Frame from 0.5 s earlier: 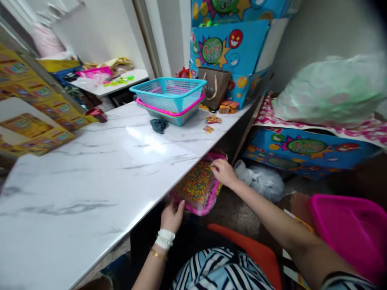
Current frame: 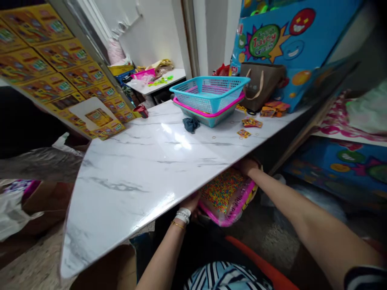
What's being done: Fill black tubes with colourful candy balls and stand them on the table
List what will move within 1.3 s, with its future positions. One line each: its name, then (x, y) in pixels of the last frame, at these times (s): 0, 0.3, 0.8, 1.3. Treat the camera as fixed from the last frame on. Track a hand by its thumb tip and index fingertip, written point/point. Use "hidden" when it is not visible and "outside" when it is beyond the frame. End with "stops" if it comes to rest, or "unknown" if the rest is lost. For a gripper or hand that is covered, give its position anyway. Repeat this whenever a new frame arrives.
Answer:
pink plastic-lined tray of colourful candy balls: (224, 194) (222, 192) (214, 228) outside
left hand: (202, 193)/(200, 199) (193, 192)/(194, 200) (172, 230)/(170, 223) outside
right hand: (237, 167)/(240, 165) (239, 164)/(242, 163) (248, 192)/(254, 195) (214, 241)/(218, 244)

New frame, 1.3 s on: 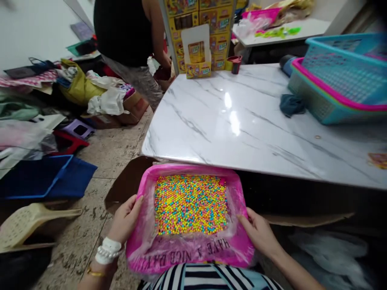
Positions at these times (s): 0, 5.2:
pink plastic-lined tray of colourful candy balls: (190, 213) (189, 200)
left hand: (143, 199)/(144, 202) (120, 205)/(125, 211)
right hand: (236, 213)/(235, 217) (153, 224)/(151, 225)

